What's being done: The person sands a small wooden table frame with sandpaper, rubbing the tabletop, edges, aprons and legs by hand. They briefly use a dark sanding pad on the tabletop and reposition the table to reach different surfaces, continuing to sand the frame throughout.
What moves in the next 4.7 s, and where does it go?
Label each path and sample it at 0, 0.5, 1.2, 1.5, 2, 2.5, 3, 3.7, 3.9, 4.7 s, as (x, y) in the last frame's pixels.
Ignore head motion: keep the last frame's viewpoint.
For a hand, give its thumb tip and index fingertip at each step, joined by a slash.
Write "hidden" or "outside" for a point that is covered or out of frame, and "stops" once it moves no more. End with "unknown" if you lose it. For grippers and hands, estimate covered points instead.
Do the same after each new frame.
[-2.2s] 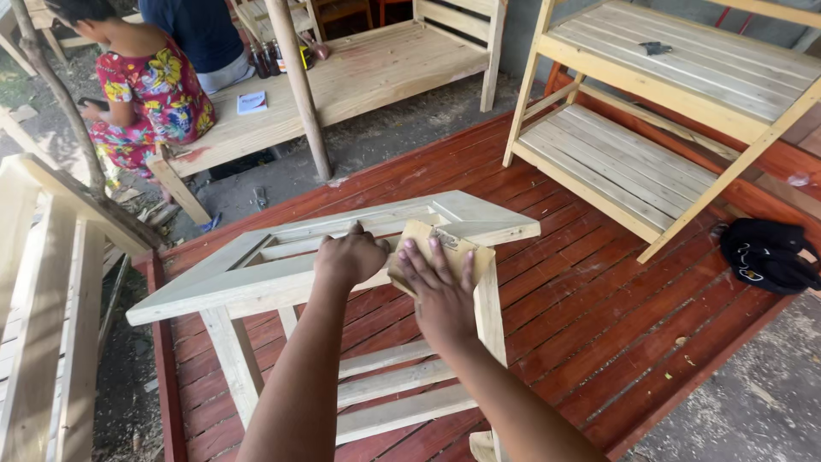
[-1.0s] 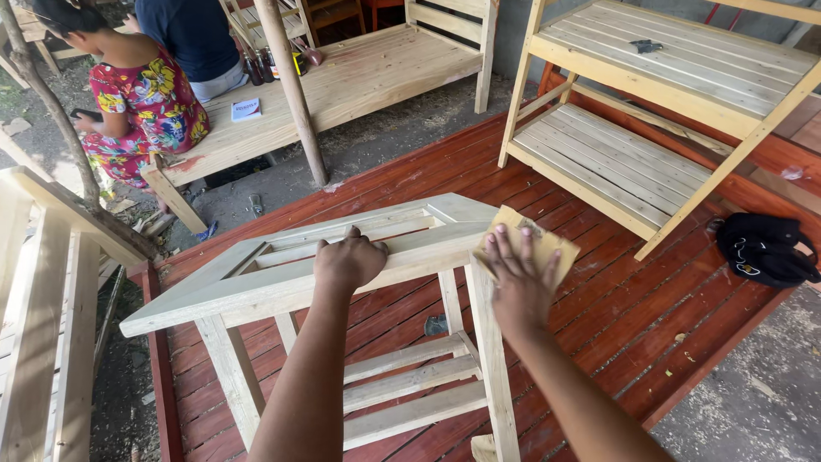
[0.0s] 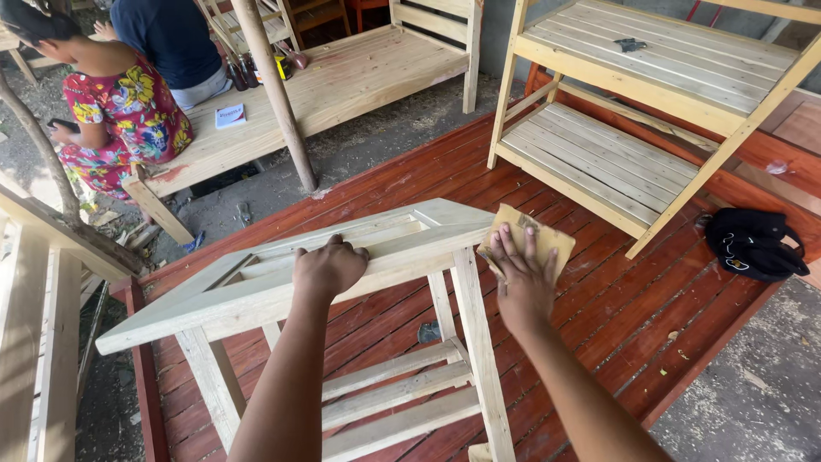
small pale wooden table frame: (341, 290) (338, 293) (338, 292) (336, 292) (336, 290) (337, 285) (336, 287) (337, 285) (333, 287) (327, 300)
sandpaper sheet with tan back and dark grit: (527, 245) (519, 231) (559, 203) (516, 225) (508, 251) (557, 230) (500, 213) (508, 207) (502, 232) (505, 220)
left hand: (357, 249)/(346, 247) (352, 254)/(346, 260) (352, 253)/(345, 259) (353, 253)/(346, 261) (351, 247)/(344, 248) (351, 246)/(344, 247) (355, 243)/(346, 252) (352, 245)/(346, 256) stops
right hand: (502, 270)/(491, 235) (490, 247)/(492, 207) (533, 212)/(523, 231) (503, 233)/(502, 237) (504, 247)/(502, 281) (539, 234)/(524, 249) (502, 218)/(507, 218) (503, 214)/(500, 243) (500, 233)/(495, 258) (499, 230)/(492, 257)

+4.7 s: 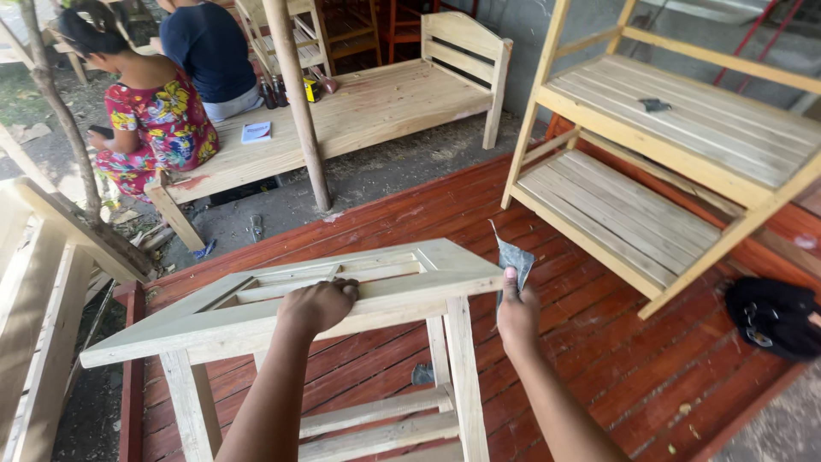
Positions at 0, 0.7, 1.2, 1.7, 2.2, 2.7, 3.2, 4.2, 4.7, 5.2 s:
small pale wooden table frame: (327, 327) (331, 325) (330, 325) (335, 322) (334, 321) (324, 320) (319, 319) (331, 331) (320, 334) (318, 341)
sandpaper sheet with tan back and dark grit: (513, 263) (520, 265) (547, 274) (516, 247) (515, 257) (470, 281) (473, 281) (400, 302) (383, 313) (363, 325)
left hand: (349, 287)/(351, 290) (363, 284)/(364, 290) (368, 313)/(377, 275) (348, 302)/(369, 285) (346, 307)/(367, 290) (346, 303)/(367, 285) (346, 300)/(364, 285) (392, 306)/(363, 328) (375, 303)/(339, 328) (345, 297)/(329, 314)
right hand: (506, 273)/(498, 300) (519, 264)/(513, 299) (550, 272)/(530, 290) (512, 264)/(509, 266) (486, 277)/(502, 248) (467, 310)/(444, 280) (463, 311)/(454, 280) (424, 291)/(421, 284) (456, 266)/(456, 260) (454, 292)/(423, 283)

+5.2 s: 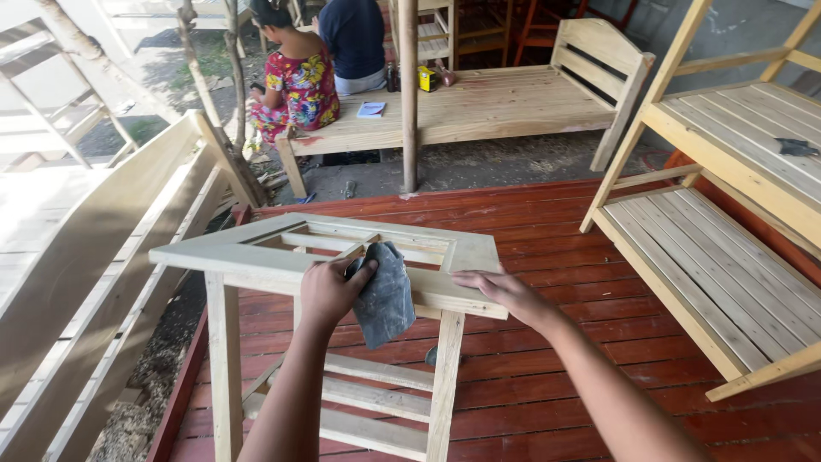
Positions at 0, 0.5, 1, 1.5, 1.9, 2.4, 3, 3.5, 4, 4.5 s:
sandpaper sheet with tan back and dark grit: (382, 294) (331, 252) (331, 275) (373, 292) (389, 279) (440, 276) (408, 276) (401, 269) (454, 275) (462, 285)
left hand: (372, 263)/(358, 275) (302, 246)/(296, 246) (384, 277)/(373, 252) (426, 301)/(430, 272) (439, 312)/(455, 289) (452, 317)/(471, 296) (443, 324)/(462, 308) (441, 317)/(458, 299) (463, 312)/(483, 296) (458, 322)/(484, 311)
right hand: (471, 291)/(450, 275) (469, 306)/(455, 274) (469, 305)/(455, 275) (468, 298)/(456, 267) (466, 303)/(456, 271) (472, 306)/(465, 271) (465, 312)/(454, 285) (466, 310)/(457, 279) (466, 309)/(459, 275) (470, 309)/(464, 287)

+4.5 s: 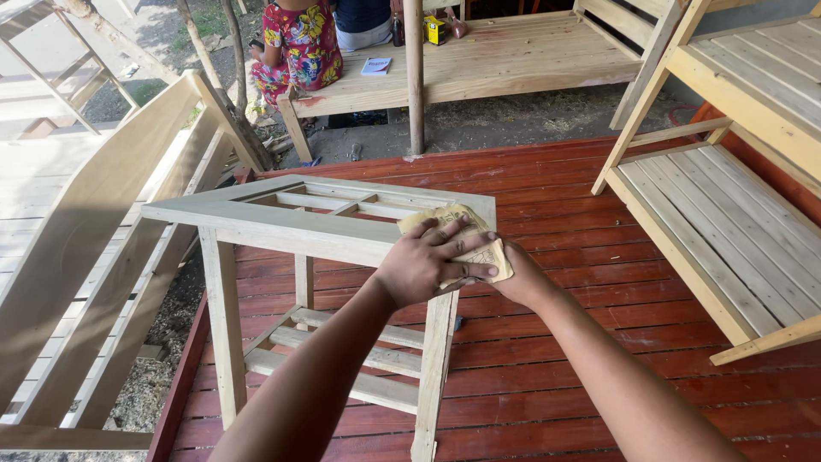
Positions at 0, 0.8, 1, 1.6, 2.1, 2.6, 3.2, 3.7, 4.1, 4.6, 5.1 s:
small pale wooden table frame: (327, 246) (327, 251) (325, 248) (327, 247) (330, 245) (332, 254) (338, 260) (352, 272) (369, 270) (373, 264) (379, 249)
sandpaper sheet with tan back and dark grit: (457, 245) (460, 248) (395, 238) (335, 228) (303, 249) (295, 262) (215, 250) (364, 277) (214, 254) (140, 272) (285, 240)
left hand: (451, 282)/(478, 271) (456, 279)/(484, 271) (420, 278)/(443, 264) (368, 265)/(377, 245) (343, 247)/(340, 226) (340, 246)/(334, 225) (262, 231)/(264, 221) (409, 282)/(411, 264) (249, 235)/(256, 232) (180, 236)/(171, 223) (299, 247)/(299, 225)
right hand: (467, 270)/(462, 248) (465, 273)/(460, 243) (461, 274)/(452, 245) (461, 274)/(448, 243) (469, 270)/(456, 239) (472, 278)/(459, 247) (486, 289)/(473, 247) (449, 316)/(466, 253) (391, 254)/(421, 232) (386, 240)/(416, 230) (410, 259)/(415, 217)

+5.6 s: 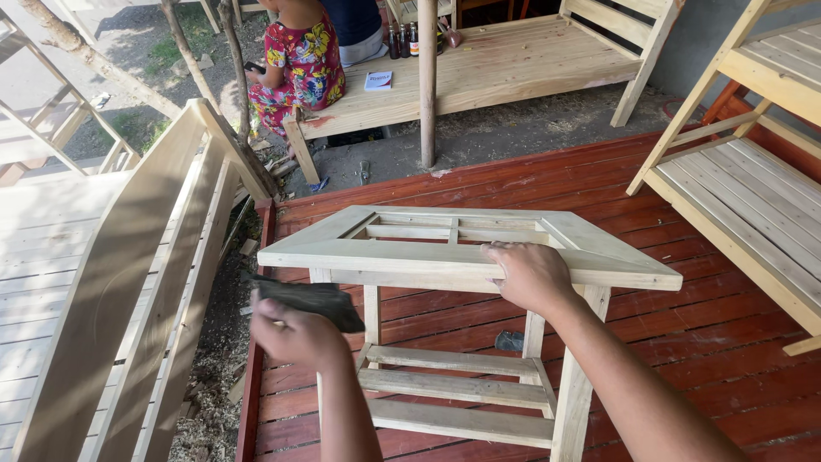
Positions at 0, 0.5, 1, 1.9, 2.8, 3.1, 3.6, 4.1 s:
small pale wooden table frame: (455, 280) (456, 280) (450, 280) (453, 319) (459, 304) (460, 297) (463, 304) (459, 306)
sandpaper sheet with tan back and dark grit: (308, 303) (354, 243) (349, 244) (336, 295) (369, 261) (377, 256) (391, 260) (370, 283)
left hand: (252, 306)/(249, 294) (411, 268)/(390, 255) (379, 266)/(380, 253) (378, 308)/(377, 295) (413, 265)/(407, 263) (417, 262)/(413, 261) (426, 273)/(421, 260) (392, 302)/(395, 277)
right hand: (492, 280)/(487, 251) (483, 280)/(481, 249) (575, 306)/(579, 293) (607, 325)/(582, 352) (552, 315)/(571, 341) (549, 316)/(565, 336) (556, 324)/(591, 326) (536, 348)/(545, 294)

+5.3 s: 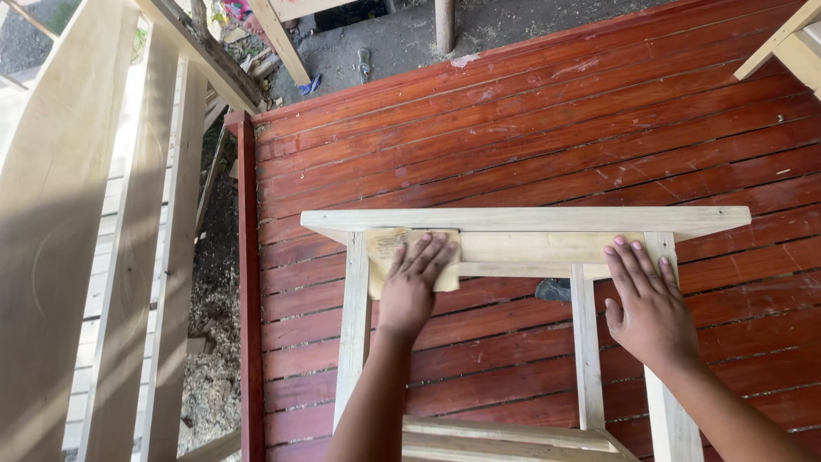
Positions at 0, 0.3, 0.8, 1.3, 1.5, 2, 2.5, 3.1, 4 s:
small pale wooden table frame: (511, 250) (512, 251) (517, 251) (514, 251) (513, 252) (509, 251) (505, 249) (496, 250) (492, 248)
sandpaper sheet with tan back and dark grit: (410, 261) (295, 266) (368, 273) (409, 268) (372, 260) (358, 265) (334, 263) (406, 251) (405, 242)
left hand: (421, 277)/(444, 244) (302, 276)/(304, 277) (416, 273)/(410, 240) (421, 278)/(428, 241) (407, 266)/(421, 242) (391, 264)/(396, 240) (363, 268)/(384, 246) (419, 263)/(447, 248) (428, 248)/(449, 248)
right hand: (612, 298)/(613, 246) (616, 299)/(617, 248) (617, 297)/(623, 246) (612, 300)/(618, 248) (610, 299)/(616, 247) (609, 296)/(614, 245) (625, 292)/(650, 240) (635, 294)/(646, 243) (633, 291)/(641, 244)

